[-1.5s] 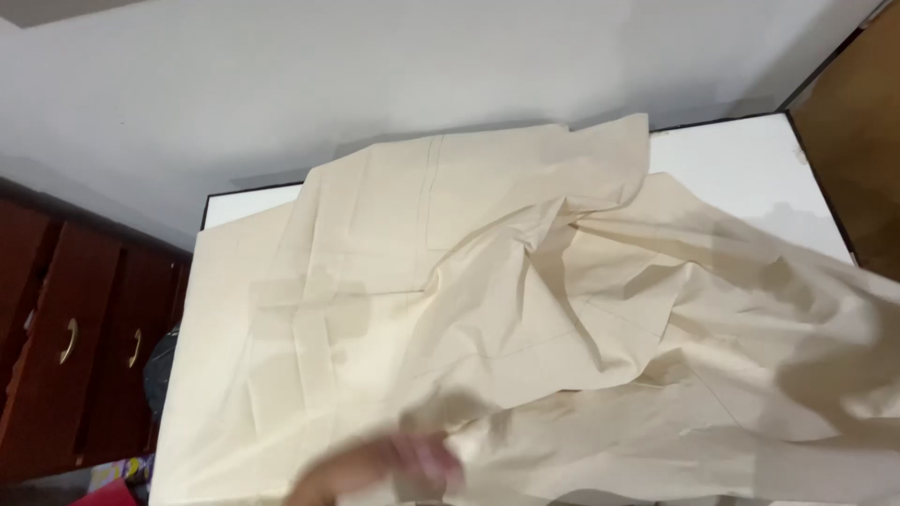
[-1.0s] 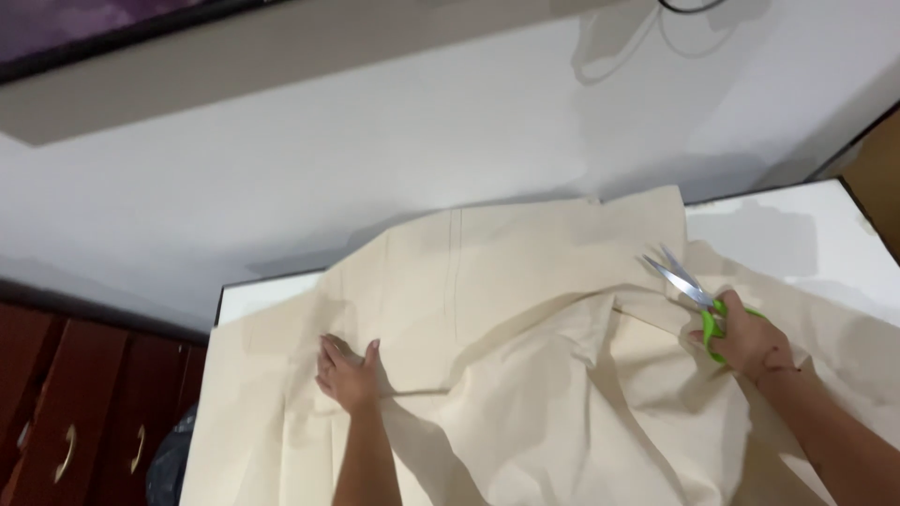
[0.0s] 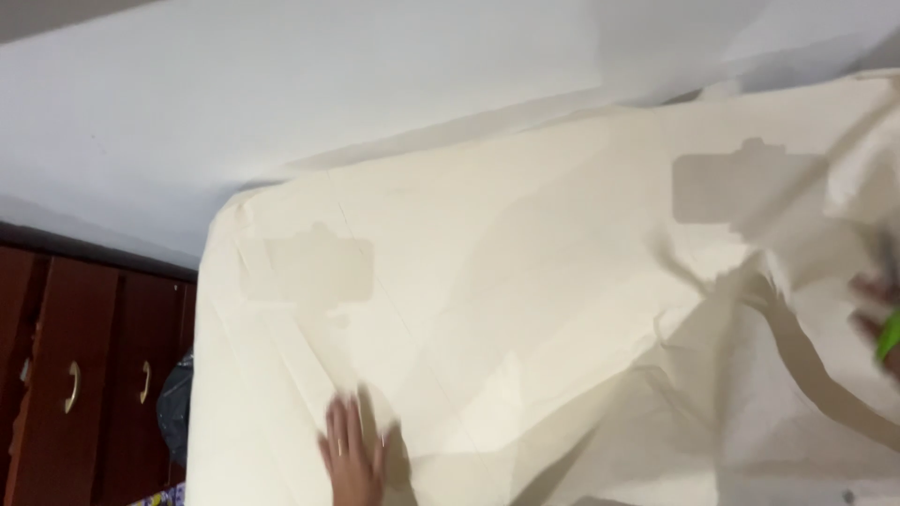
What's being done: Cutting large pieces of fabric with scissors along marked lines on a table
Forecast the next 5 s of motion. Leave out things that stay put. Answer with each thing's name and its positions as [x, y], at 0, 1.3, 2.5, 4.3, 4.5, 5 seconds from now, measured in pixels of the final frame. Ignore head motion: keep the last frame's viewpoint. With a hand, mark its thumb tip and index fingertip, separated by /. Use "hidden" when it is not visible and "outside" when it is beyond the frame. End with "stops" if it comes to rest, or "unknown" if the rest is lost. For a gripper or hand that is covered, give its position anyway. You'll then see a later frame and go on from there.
large cream fabric sheet: [548, 309] [508, 346] [542, 346] [511, 315] [512, 338] [516, 347]
green-handled scissors: [889, 316] [778, 500] hidden [733, 287] [733, 271] outside
left hand: [384, 423]/[351, 392] outside [295, 493]/[293, 473] [404, 295]/[389, 267] [410, 380]/[390, 349] outside/[553, 494]
right hand: [849, 354]/[855, 318] outside/[778, 469] [853, 483]/[863, 462] [747, 309]/[739, 274] [720, 298]/[738, 257] outside

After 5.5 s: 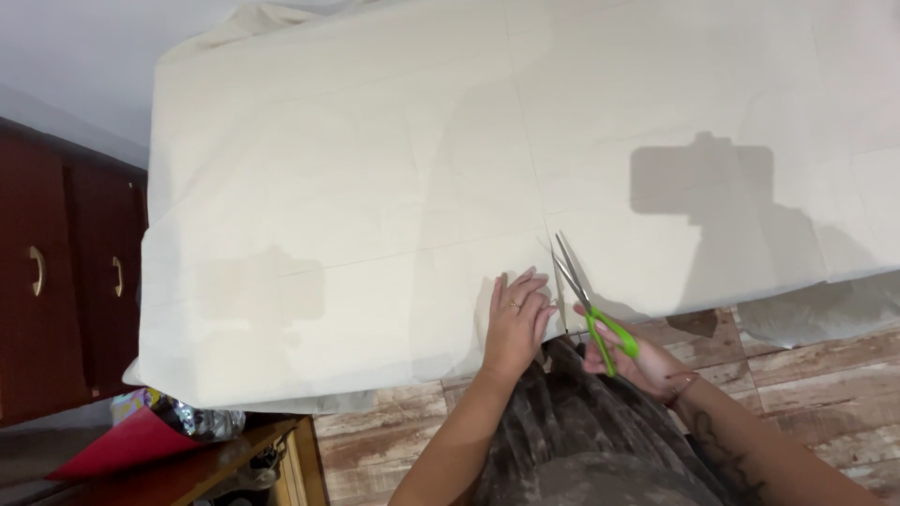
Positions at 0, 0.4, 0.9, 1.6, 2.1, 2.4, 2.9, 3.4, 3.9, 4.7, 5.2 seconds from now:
large cream fabric sheet: [513, 176] [510, 179] [495, 182] [490, 184] [490, 182] [485, 180] [488, 177] [486, 178] [487, 183] [489, 185] [488, 172]
green-handled scissors: [588, 309] [565, 271] [566, 263] [565, 237] [559, 225] [553, 209] [548, 190] [543, 179] [537, 161] [531, 133] [535, 131]
left hand: [558, 311]/[544, 312] [561, 316]/[546, 317] [566, 318]/[551, 318] [565, 320]/[553, 321] [563, 323]/[553, 324] [564, 323]/[554, 324] [566, 331]/[556, 328] [563, 332]/[551, 331] [565, 336]/[553, 335] [564, 334]/[552, 334] [543, 306]/[534, 294]
right hand: [591, 321]/[578, 328] [557, 277]/[559, 274] [558, 277]/[555, 276] [564, 253]/[558, 250] [553, 241]/[548, 240] [549, 218]/[544, 227] [542, 206]/[537, 210] [538, 196]/[535, 200] [531, 172]/[534, 184] [524, 139]/[534, 158] [528, 144]/[531, 151]

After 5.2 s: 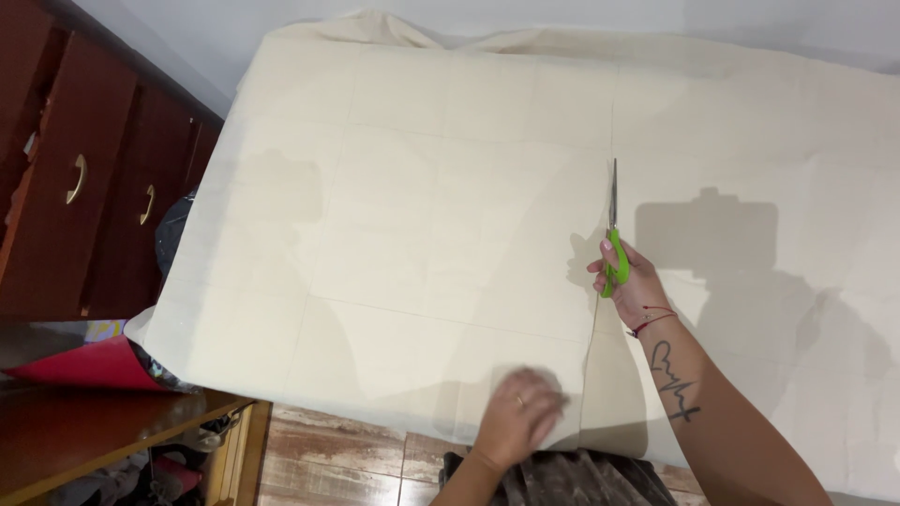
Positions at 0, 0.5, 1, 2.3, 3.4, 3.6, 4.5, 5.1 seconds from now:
large cream fabric sheet: [541, 246] [541, 246] [541, 246] [541, 246] [541, 246] [541, 246] [553, 250] [560, 262]
green-handled scissors: [613, 232] [614, 202] [614, 195] [618, 147] [624, 111] [621, 108] [814, 305] [819, 459]
left hand: [565, 411]/[559, 394] [546, 365]/[525, 321] [549, 366]/[527, 320] [548, 368]/[525, 319] [547, 369]/[525, 321] [547, 367]/[524, 321] [407, 306]/[377, 275] [338, 407]/[329, 377]
right hand: [603, 242]/[601, 247] [606, 207]/[606, 225] [606, 201]/[607, 219] [608, 147]/[610, 168] [618, 102]/[612, 120] [619, 94]/[618, 118] [808, 338]/[828, 302] [802, 478]/[830, 447]

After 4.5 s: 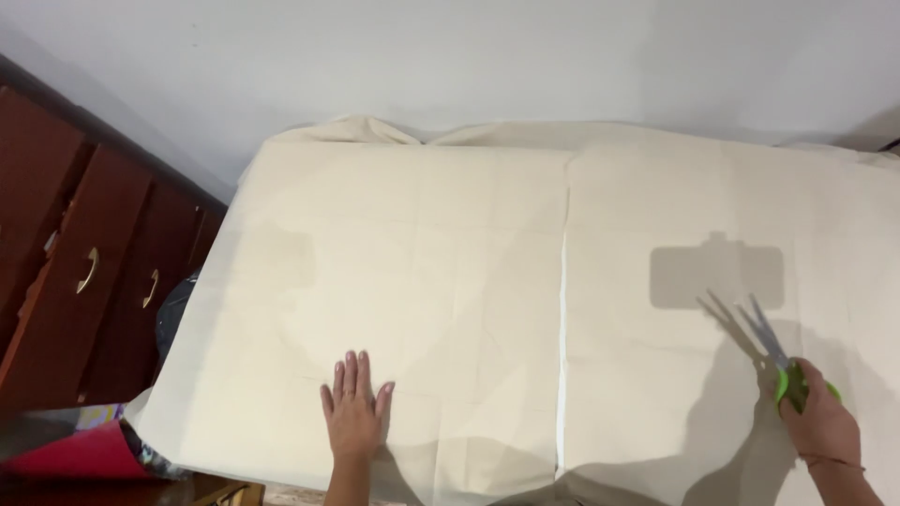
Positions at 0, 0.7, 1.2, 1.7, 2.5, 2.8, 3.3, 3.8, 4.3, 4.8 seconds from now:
large cream fabric sheet: [534, 316] [543, 329] [546, 332] [552, 336] [550, 341] [547, 339] [527, 330] stops
green-handled scissors: [783, 363] outside [847, 443] outside [574, 459] [559, 405] [553, 383] [558, 372] [561, 351] [561, 337]
left hand: [390, 382]/[361, 352] [322, 492]/[313, 460] [288, 393]/[253, 371] [346, 444]/[315, 415] [528, 460]/[530, 454] [532, 462]/[530, 455] [535, 470]/[531, 463] [389, 404]/[358, 379] stops
right hand: [783, 396]/[796, 359] outside [835, 482]/[868, 452] outside/[834, 499] [581, 473]/[555, 465] [551, 420]/[539, 419] [542, 395]/[540, 387] [552, 388]/[551, 386] [557, 366]/[555, 369] [557, 349]/[554, 354]

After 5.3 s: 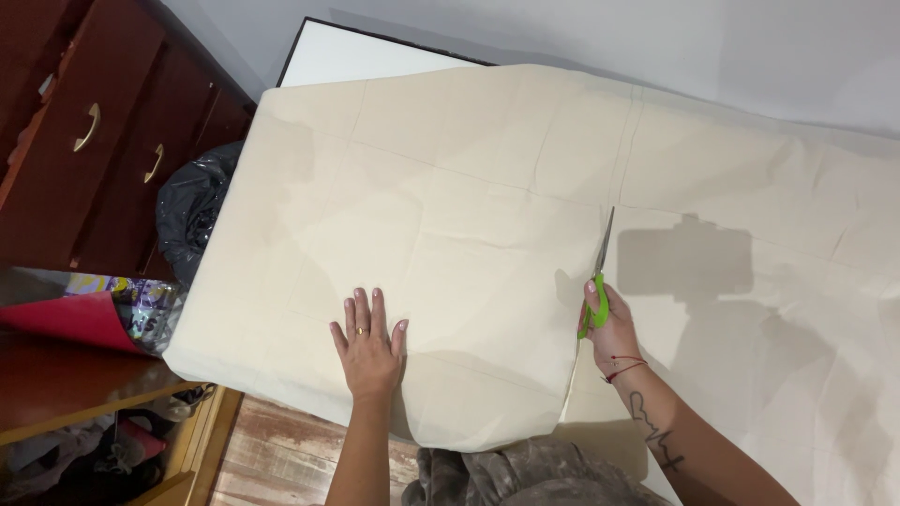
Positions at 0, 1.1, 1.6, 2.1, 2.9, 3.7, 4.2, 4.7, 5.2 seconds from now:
large cream fabric sheet: [548, 281] [548, 281] [548, 281] [548, 281] [548, 281] [548, 281] [548, 275] [559, 306] [565, 303]
green-handled scissors: [598, 277] [609, 236] [607, 229] [610, 207] [614, 183] [620, 156] [642, 221] [789, 387] [734, 342]
left hand: [406, 322]/[377, 292] [404, 323]/[376, 292] [403, 323]/[374, 293] [398, 324]/[371, 292] [397, 323]/[370, 292] [395, 323]/[369, 292] [379, 332]/[349, 302] [343, 375]/[323, 346] [550, 252]/[551, 217]
right hand: [590, 281]/[582, 300] [607, 236]/[595, 257] [602, 227]/[591, 248] [602, 207]/[601, 231] [607, 178]/[602, 202] [613, 149]/[608, 170] [641, 241]/[631, 226] [782, 422]/[806, 386] [710, 363]/[723, 330]

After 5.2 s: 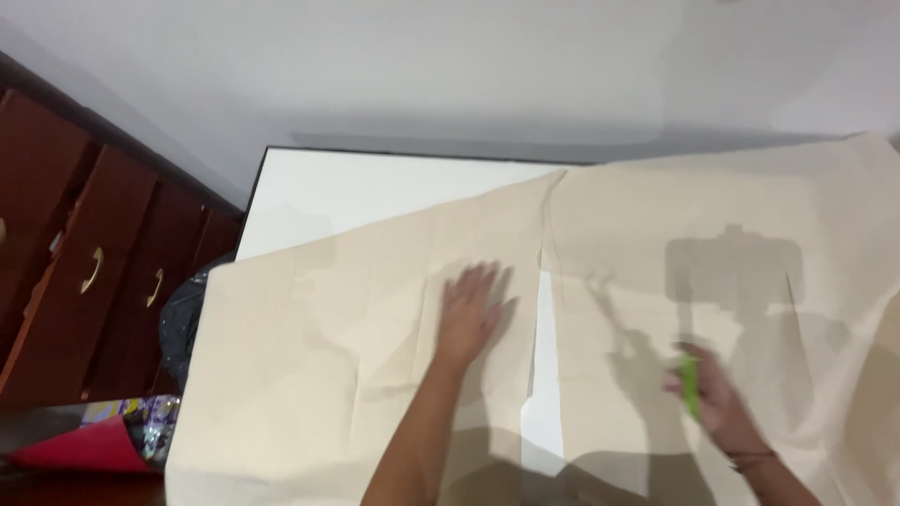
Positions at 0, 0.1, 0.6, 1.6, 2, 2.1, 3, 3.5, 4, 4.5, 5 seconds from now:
large cream fabric sheet: [548, 344] [544, 342] [529, 338] [529, 338] [529, 338] [529, 338] [529, 338] [528, 319] [533, 303] [524, 304] [525, 303]
green-handled scissors: [688, 358] [607, 327] [555, 296] [531, 246] [530, 244] [530, 244] [529, 218] [536, 223] [543, 215] [538, 192] [533, 186]
left hand: [497, 303]/[491, 271] [524, 256]/[537, 231] [498, 221]/[492, 201] [459, 235]/[440, 214] unknown
right hand: [670, 383]/[676, 348] [609, 342]/[588, 334] [550, 303]/[539, 305] [525, 251]/[522, 257] [522, 253]/[521, 256] [521, 253]/[521, 255] [522, 224]/[523, 238] [532, 236]/[528, 236] [536, 236]/[532, 224] [531, 209]/[528, 199] [524, 207]/[522, 198]

